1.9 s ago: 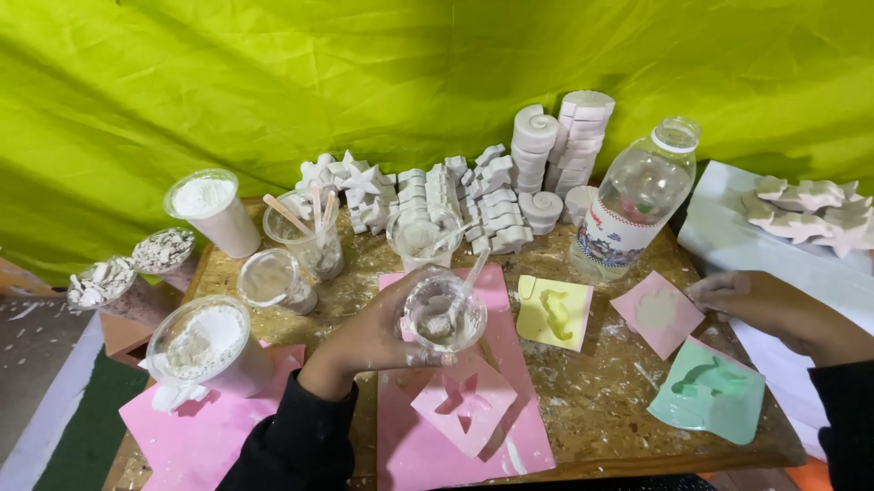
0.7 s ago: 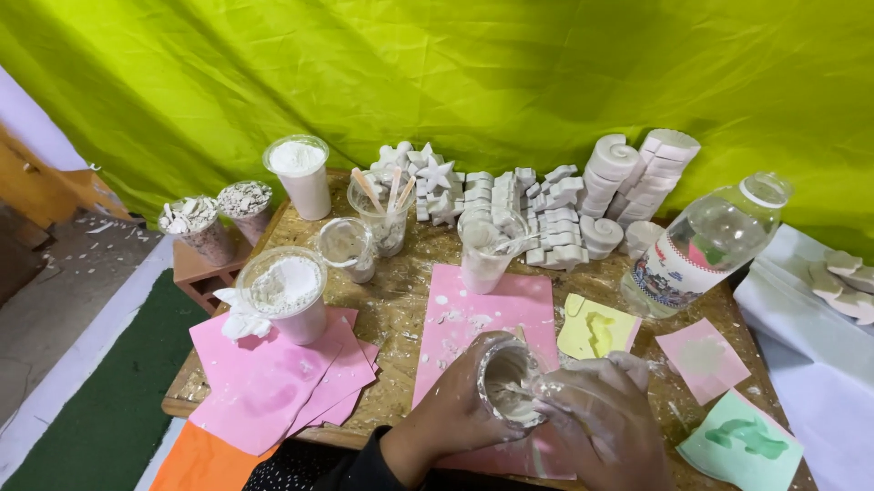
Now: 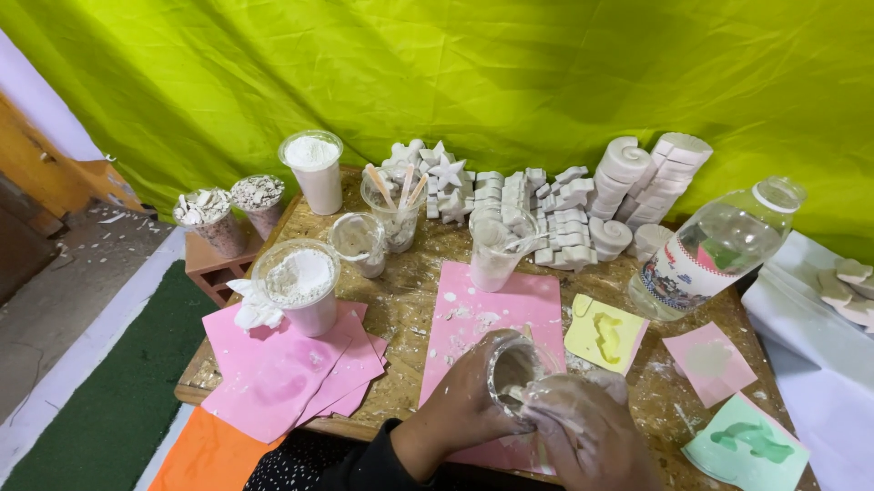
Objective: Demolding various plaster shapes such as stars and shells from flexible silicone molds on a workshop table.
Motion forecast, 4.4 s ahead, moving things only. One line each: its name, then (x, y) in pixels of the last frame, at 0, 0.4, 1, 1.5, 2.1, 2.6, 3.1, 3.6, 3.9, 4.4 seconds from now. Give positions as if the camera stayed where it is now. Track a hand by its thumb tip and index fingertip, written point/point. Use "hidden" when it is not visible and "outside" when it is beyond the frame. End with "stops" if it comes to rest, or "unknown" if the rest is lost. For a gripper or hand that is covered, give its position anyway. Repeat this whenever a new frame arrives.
plaster-coated plastic spoon: (535, 405) (549, 411) (552, 398) (554, 408) (544, 409) (548, 403) (544, 394) (554, 384) (554, 382) (547, 378)
left hand: (544, 424)/(531, 345) (542, 426)/(525, 335) (547, 420)/(535, 356) (547, 424)/(532, 342) (546, 433)/(539, 377) (544, 432)/(541, 370) (548, 424)/(539, 358) (552, 438)/(541, 363) (547, 427)/(538, 356) (545, 421)/(530, 342)
right hand: (539, 423)/(536, 403) (546, 412)/(539, 398) (537, 394)/(533, 379) (544, 408)/(543, 392) (521, 407)/(520, 396) (535, 402)/(532, 391) (534, 400)/(535, 386) (542, 394)/(545, 386) (548, 381)/(547, 369) (539, 377)/(545, 365)

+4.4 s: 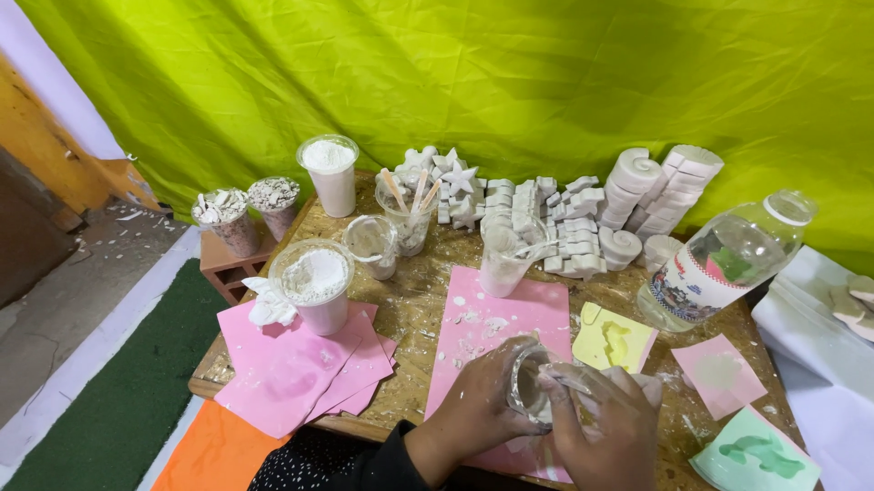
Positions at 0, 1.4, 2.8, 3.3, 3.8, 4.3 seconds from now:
plaster-coated plastic spoon: (557, 383) (553, 404) (564, 413) (555, 409) (558, 401) (561, 399)
left hand: (554, 426)/(540, 347) (552, 419)/(535, 341) (557, 433)/(547, 357) (555, 428)/(552, 369) (560, 434)/(551, 369) (554, 440)/(547, 357)
right hand: (549, 382)/(555, 370) (546, 403)/(539, 391) (553, 404)/(555, 407) (543, 418)/(541, 396) (546, 399)/(539, 399) (549, 403)/(548, 396)

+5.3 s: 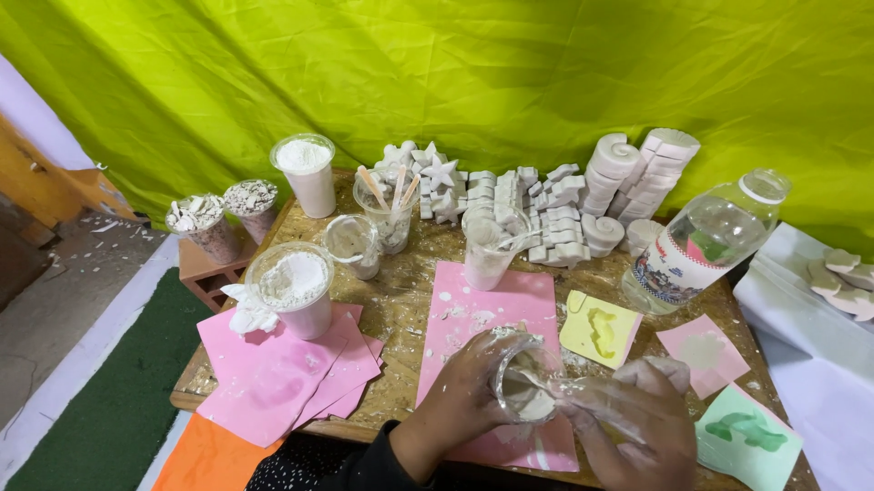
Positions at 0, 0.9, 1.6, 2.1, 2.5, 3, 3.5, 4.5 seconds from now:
plaster-coated plastic spoon: (567, 401) (573, 401) (589, 399) (588, 399) (591, 399) (595, 392) (589, 395) (567, 403)
left hand: (537, 402)/(538, 349) (530, 403)/(528, 335) (537, 403)/(525, 328) (539, 394)/(528, 339) (537, 399)/(525, 338) (537, 396)/(517, 329) (532, 397)/(520, 328) (538, 408)/(526, 331)
right hand: (563, 400)/(561, 393) (578, 414)/(571, 392) (599, 416)/(595, 395) (612, 430)/(597, 406) (607, 429)/(603, 403) (604, 409)/(601, 393) (599, 406)/(589, 396) (572, 403)/(557, 390)

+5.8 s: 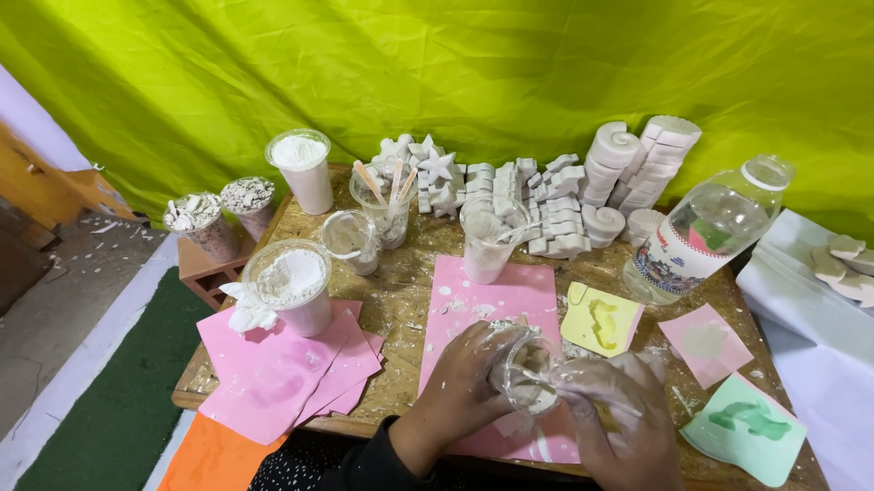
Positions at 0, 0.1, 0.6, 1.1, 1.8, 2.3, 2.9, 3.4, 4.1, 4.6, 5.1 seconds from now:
clear plastic mixing cup with wet plaster: (524, 370) (522, 370) (506, 366) (494, 350) (495, 349) (468, 317) (419, 295) (426, 300) (473, 323) (490, 340) (493, 342)
plaster-coated plastic spoon: (567, 386) (553, 398) (549, 394) (545, 380) (536, 371) (512, 335) (453, 304) (466, 312) (515, 353) (523, 349) (527, 351)
pink silicone star mold: (515, 409) (515, 409) (515, 409) (515, 409) (515, 409) (515, 409) (490, 350) (494, 335) (509, 378) stops
left hand: (535, 395)/(526, 331) (539, 403)/(529, 336) (523, 389)/(524, 341) (479, 354)/(503, 325) (472, 347)/(507, 327) (475, 342)/(459, 287) (444, 308)/(427, 281) (454, 317)/(432, 282) (462, 344)/(468, 290) (467, 349)/(494, 308) (466, 349)/(499, 314)
right hand: (571, 392)/(565, 379) (547, 401)/(537, 384) (532, 404)/(533, 379) (536, 378)/(524, 363) (545, 378)/(533, 360) (546, 359)/(548, 344) (506, 391)/(503, 384) (533, 360)/(521, 345) (541, 364)/(539, 328) (538, 365)/(536, 347) (563, 374)/(548, 360)

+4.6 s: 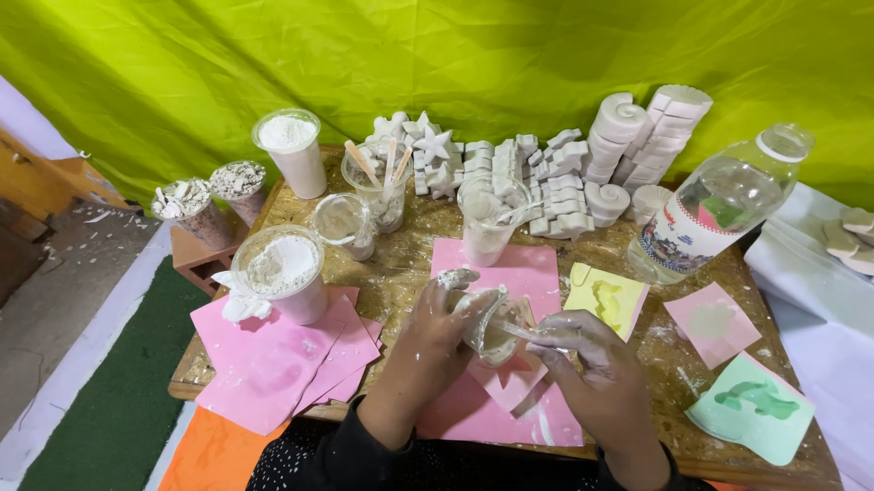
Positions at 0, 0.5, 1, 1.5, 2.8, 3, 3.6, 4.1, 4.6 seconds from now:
plaster-coated plastic spoon: (526, 334) (530, 337) (522, 339) (527, 336) (541, 338) (527, 339) (552, 359) (528, 345) (548, 355)
left hand: (468, 334)/(495, 292) (466, 334)/(500, 298) (468, 335)/(508, 306) stops
right hand: (541, 350)/(539, 331) (567, 359)/(552, 345) (551, 356)/(531, 346) (568, 352)/(549, 346) (584, 359)/(570, 358) (563, 363)/(537, 351) (605, 383)/(576, 378) (565, 371)/(543, 354) (602, 389)/(575, 374)

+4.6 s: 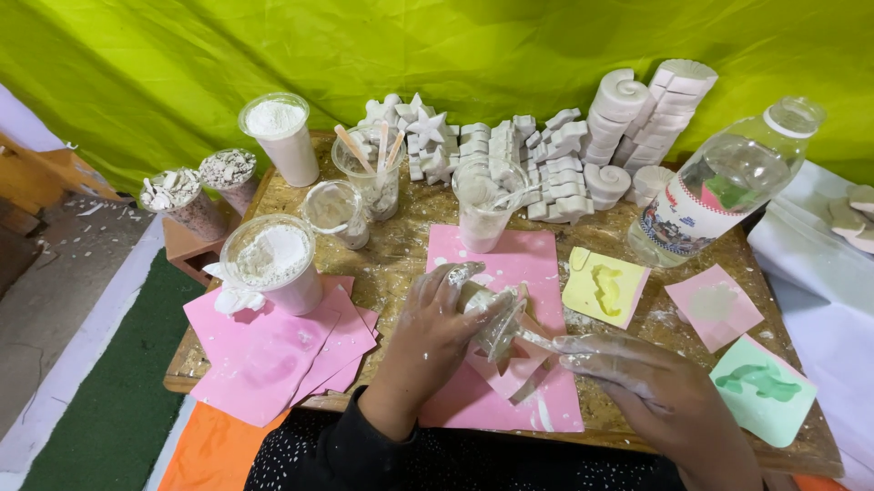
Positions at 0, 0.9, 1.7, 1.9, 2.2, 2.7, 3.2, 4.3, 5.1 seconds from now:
clear plastic mixing cup with wet plaster: (494, 319) (496, 319) (494, 318) (492, 316) (489, 317) (488, 317) (484, 314) (476, 301) (449, 278)
plaster-coated plastic spoon: (546, 344) (523, 334) (553, 345) (573, 354) (577, 353) (532, 332) (561, 349) (575, 360) (566, 358)
left hand: (465, 316)/(510, 295) (468, 321)/(512, 300) (466, 319)/(507, 297) (457, 315)/(507, 293) (455, 313)/(505, 293) (456, 317)/(505, 293) (458, 315)/(502, 292) (442, 316)/(477, 268) (467, 314)/(442, 258)
right hand: (602, 378)/(574, 363) (550, 361)/(529, 346) (613, 368)/(579, 363) (618, 382)/(595, 374) (633, 385)/(611, 370) (573, 370)/(559, 352) (612, 387)/(585, 369) (631, 392)/(610, 377) (611, 392)/(592, 373)

